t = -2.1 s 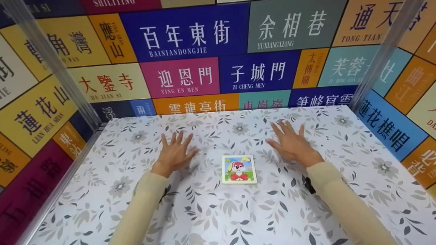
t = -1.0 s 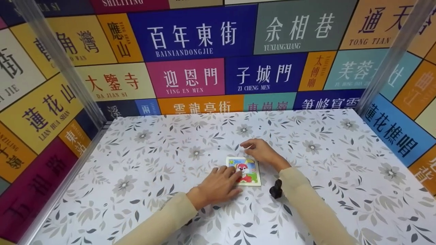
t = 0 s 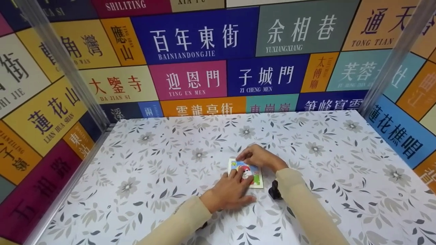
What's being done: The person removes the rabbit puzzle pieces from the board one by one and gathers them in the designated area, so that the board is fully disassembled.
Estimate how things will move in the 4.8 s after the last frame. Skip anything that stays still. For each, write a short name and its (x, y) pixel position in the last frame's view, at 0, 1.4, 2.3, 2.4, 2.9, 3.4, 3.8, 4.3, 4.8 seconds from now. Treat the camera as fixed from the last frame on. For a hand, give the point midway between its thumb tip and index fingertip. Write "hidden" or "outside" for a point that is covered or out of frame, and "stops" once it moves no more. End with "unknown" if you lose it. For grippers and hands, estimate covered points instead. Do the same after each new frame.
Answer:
green and blue corner puzzle piece: (234, 164) (235, 163) (268, 153) stops
right hand: (246, 157) (241, 156) (273, 145) (274, 147) (273, 144) (258, 146) (250, 155) stops

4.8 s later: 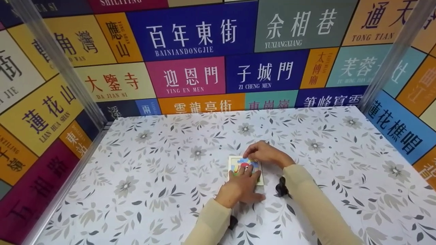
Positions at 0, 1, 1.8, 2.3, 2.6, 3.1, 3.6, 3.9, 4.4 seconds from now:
blue sky and red puzzle piece: (244, 162) (244, 162) (244, 161) (244, 162) (246, 161) (255, 153) (276, 151) (280, 152) (280, 151)
right hand: (252, 155) (250, 157) (249, 157) (249, 157) (253, 157) (262, 146) (283, 143) (287, 144) (273, 142)

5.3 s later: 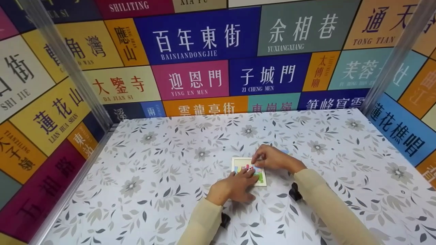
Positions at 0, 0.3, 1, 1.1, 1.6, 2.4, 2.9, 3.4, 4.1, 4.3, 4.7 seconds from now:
yellow and blue corner puzzle piece: (257, 163) (257, 164) (256, 165) (255, 163) (279, 148) (295, 152) hidden hidden (295, 154) stops
right hand: (258, 161) (259, 162) (259, 161) (261, 158) (286, 143) (302, 146) (279, 145) (261, 150) (248, 160) (248, 162) (247, 164)

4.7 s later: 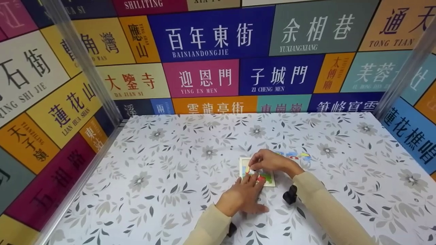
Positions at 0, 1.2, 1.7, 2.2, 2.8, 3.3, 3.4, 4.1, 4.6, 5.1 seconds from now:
rabbit ear edge puzzle piece: (247, 169) (270, 158) (283, 163) (282, 164) hidden hidden hidden hidden hidden (282, 164)
rabbit face puzzle piece: (256, 169) (256, 169) (256, 169) (256, 169) (256, 169) (256, 169) (258, 169) (257, 169) (256, 169) (275, 152)
right hand: (255, 164) (277, 152) (289, 158) (288, 158) (277, 154) (266, 161) (265, 162) (262, 161) (260, 161) (278, 146)

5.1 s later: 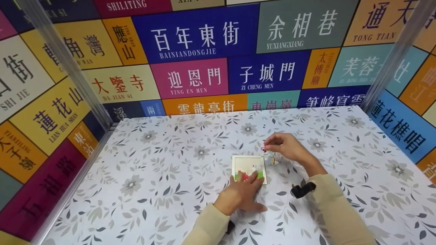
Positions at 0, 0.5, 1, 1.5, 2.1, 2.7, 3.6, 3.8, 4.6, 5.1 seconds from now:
rabbit face puzzle piece: (266, 149) (285, 159) (285, 158) hidden hidden (285, 158) stops
pale blue edge puzzle piece: (258, 167) (258, 167) (258, 167) (258, 167) (256, 167) (277, 153) (298, 159) stops
right hand: (269, 143) (289, 150) (289, 151) (268, 157) (264, 163) (281, 148) (305, 153) (295, 148) (248, 159) (246, 165)

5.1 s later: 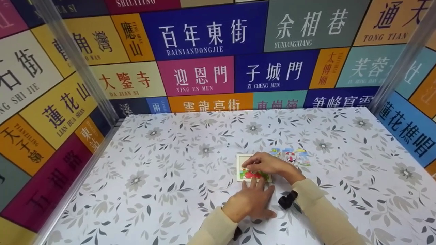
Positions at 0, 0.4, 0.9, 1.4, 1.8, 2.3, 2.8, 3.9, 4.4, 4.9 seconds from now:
green and red corner puzzle piece: (244, 174) (244, 174) (244, 173) (256, 160) (278, 162) (281, 172) (281, 174) (281, 174) hidden hidden
right hand: (250, 164) (250, 165) (249, 165) (260, 151) (282, 152) (284, 163) (284, 160) (260, 159) (261, 166) (262, 169)

